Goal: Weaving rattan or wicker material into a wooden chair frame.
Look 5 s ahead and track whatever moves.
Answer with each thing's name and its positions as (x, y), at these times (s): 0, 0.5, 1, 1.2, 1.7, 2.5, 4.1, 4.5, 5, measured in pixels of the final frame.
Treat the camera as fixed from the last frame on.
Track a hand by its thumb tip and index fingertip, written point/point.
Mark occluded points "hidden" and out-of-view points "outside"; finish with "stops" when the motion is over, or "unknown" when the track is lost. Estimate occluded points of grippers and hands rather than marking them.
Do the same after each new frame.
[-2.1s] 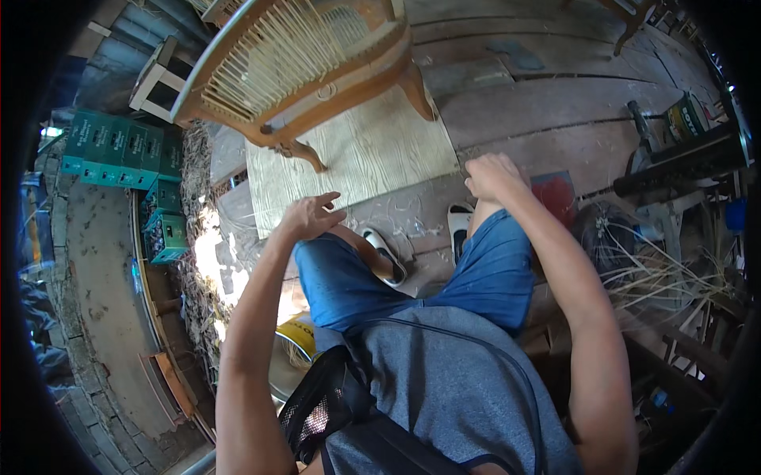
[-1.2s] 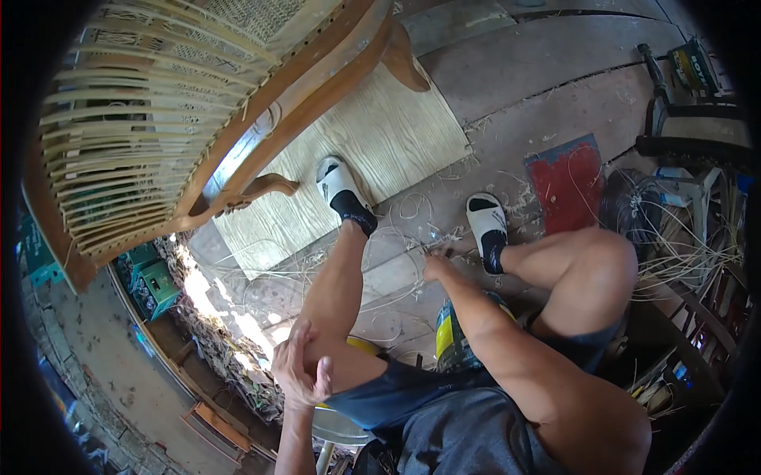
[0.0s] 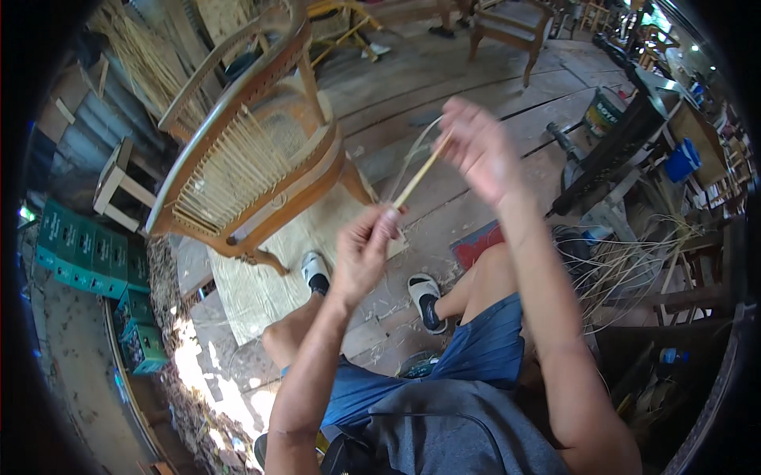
long thin rattan strip: (416, 179) (333, 25) (516, 147) (444, 213) (443, 234) (527, 288) (439, 265) (394, 276) (404, 289)
yellow-handled snips: hidden hidden hidden hidden hidden (650, 407) (604, 317) (446, 347) (397, 331)
right hand: (460, 125)/(452, 108) (630, 71)/(630, 67) (553, 127)/(551, 120) (456, 220)/(447, 210) (536, 197)/(531, 191) (573, 261)/(570, 253) (609, 293)/(603, 285) (449, 347)/(449, 302) (386, 308)/(385, 315)

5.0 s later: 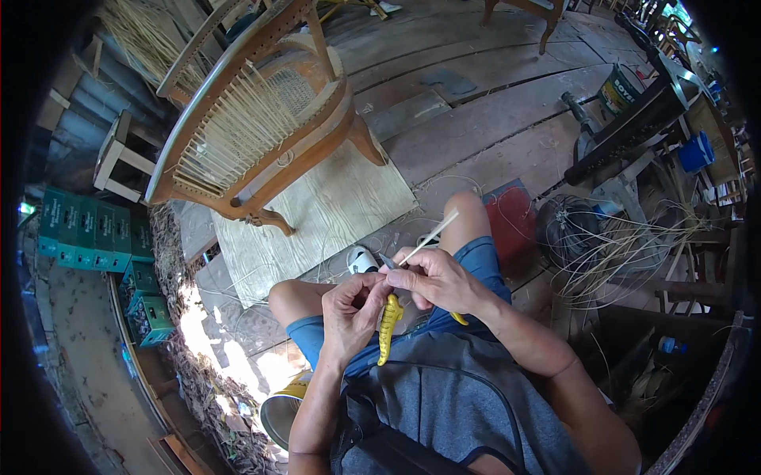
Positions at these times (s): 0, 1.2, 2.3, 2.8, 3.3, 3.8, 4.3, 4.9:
long thin rattan strip: (410, 254) (389, 293) (394, 283) (397, 285) (387, 287) (380, 248) (397, 277) (404, 293)
yellow-handled snips: (404, 299) (426, 284) (403, 338) (406, 321) (411, 298) (485, 257) (447, 301) (402, 333)
left hand: (386, 284)/(385, 279) (360, 328)/(360, 327) (373, 309)/(378, 312) (371, 331)/(371, 333) (337, 362)/(336, 364) (343, 321)/(344, 325) (371, 322)/(375, 324) (373, 335)/(373, 334)
right hand: (392, 274)/(391, 281) (419, 259)/(415, 261) (397, 307)/(380, 294) (394, 303)/(391, 308) (402, 271)/(398, 277) (468, 223)/(447, 215) (433, 267)/(412, 259) (392, 313)/(389, 317)

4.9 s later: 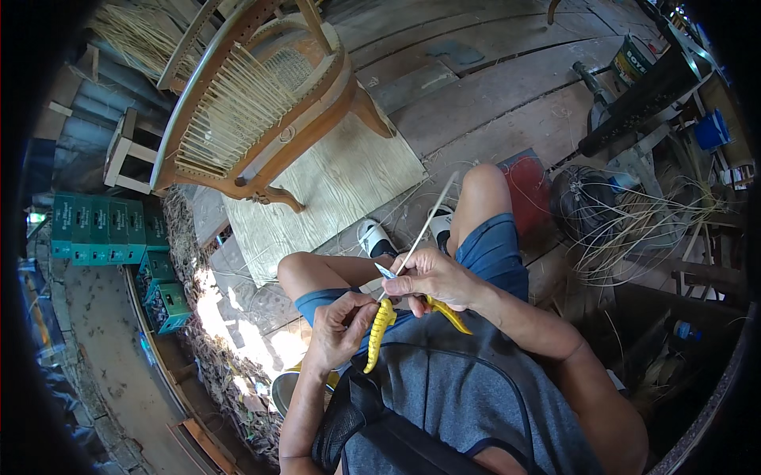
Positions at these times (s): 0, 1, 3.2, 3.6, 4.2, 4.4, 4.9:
long thin rattan strip: (404, 262) (384, 255) (339, 218) (284, 202) (362, 225) (356, 218) (326, 231)
yellow-handled snips: (402, 305) (479, 170) (633, 93) (527, 192) (472, 147) (504, 115) (383, 305)
left hand: (373, 307)/(374, 306) (311, 351)/(311, 349) (238, 310)/(239, 309) (271, 280)/(281, 281) (300, 296)/(304, 300) (282, 303)/(285, 303) (287, 289)/(296, 284)
right hand: (390, 283)/(389, 288) (468, 137)/(462, 143) (631, 34)/(611, 25) (520, 160)/(505, 148) (468, 96)/(462, 109) (505, 64)/(496, 75) (369, 277)/(355, 257)

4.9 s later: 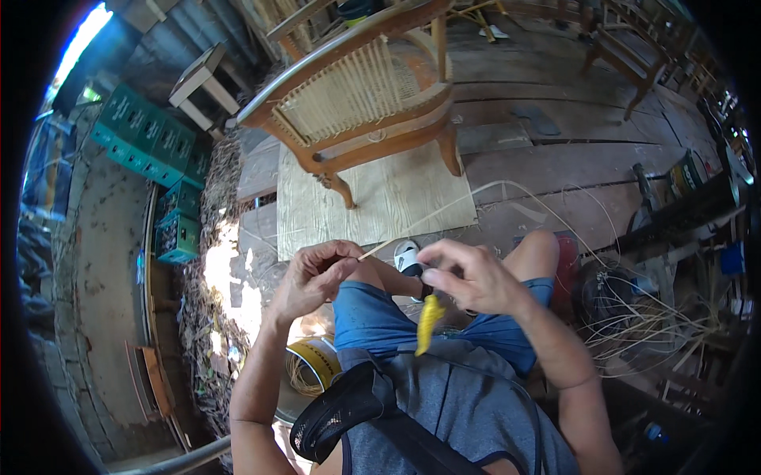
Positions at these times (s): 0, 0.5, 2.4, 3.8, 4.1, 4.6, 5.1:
long thin rattan strip: (410, 227) (442, 254) (462, 233) (421, 144) (420, 136) (411, 131) (412, 132)
wooden armchair with cane weaving: (363, 95) (363, 95) (363, 95) (378, 80) (369, 84) (374, 89) (374, 91)
left hand: (352, 262)/(361, 262) (400, 292)/(403, 292) (458, 227)/(463, 223) outside/(369, 17) outside/(362, 22) outside/(372, 9) outside/(371, 8)
right hand: (434, 280)/(423, 259) (421, 275)/(415, 284) (624, 312)/(621, 305) (417, 141)/(415, 144) (420, 138)/(419, 142) (413, 129)/(408, 128) (408, 120)/(407, 123)

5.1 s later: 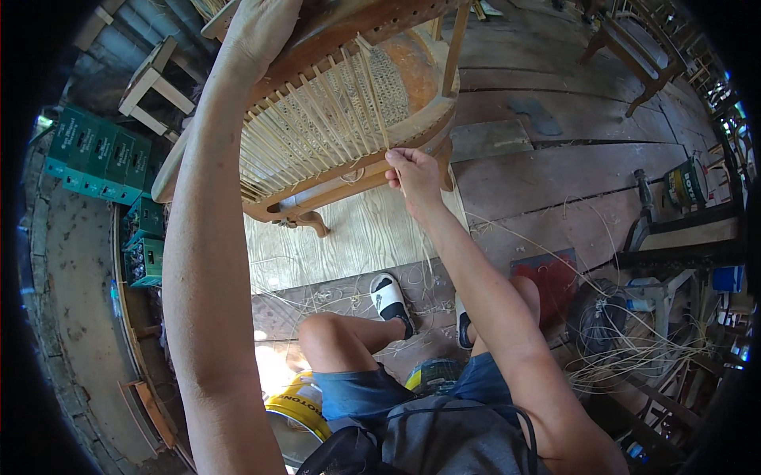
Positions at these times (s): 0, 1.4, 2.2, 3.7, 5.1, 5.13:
long thin rattan strip: (395, 169) (383, 154) (379, 144) (390, 105) (414, 351) (414, 349)
wooden armchair with cane weaving: (339, 109) (336, 83) (331, 72) (387, 147) (437, 227) (439, 223)
left hand: outside (320, 30)/(321, 21) (334, 14)/(343, 10) (375, 149)/(388, 151) (459, 352)/(468, 343) (457, 347)/(468, 338)
right hand: (389, 151)/(388, 154) (366, 36)/(363, 48) outside/(390, 6) (545, 191)/(556, 209) (551, 340)/(559, 331) (550, 335)/(559, 325)

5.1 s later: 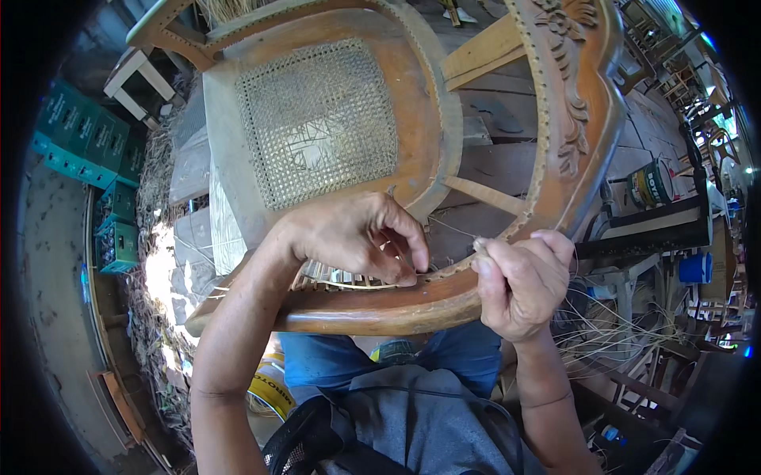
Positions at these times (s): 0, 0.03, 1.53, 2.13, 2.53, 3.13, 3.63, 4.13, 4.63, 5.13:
long thin rattan strip: (363, 286) (363, 284) (343, 120) (352, 114) (343, 102) (340, 87) (334, 77) (335, 72) stops
wooden armchair with cane weaving: (380, 166) (382, 163) (305, 74) (296, 65) stops
left hand: (402, 278)/(411, 272) (399, 272)/(410, 266) outside/(315, 19) (292, 15)/(290, 10) (336, 77)/(334, 70) (335, 85)/(335, 76) (340, 81)/(334, 76) (330, 73)/(330, 71) stops
right hand: (484, 256)/(489, 245) (482, 251)/(487, 238) (387, 23)/(382, 28) (341, 65)/(337, 73) (341, 61)/(335, 68) (337, 60)/(342, 55) (339, 57)/(341, 58) (341, 56)/(333, 63) (343, 59)/(337, 60) (344, 58)/(338, 60)

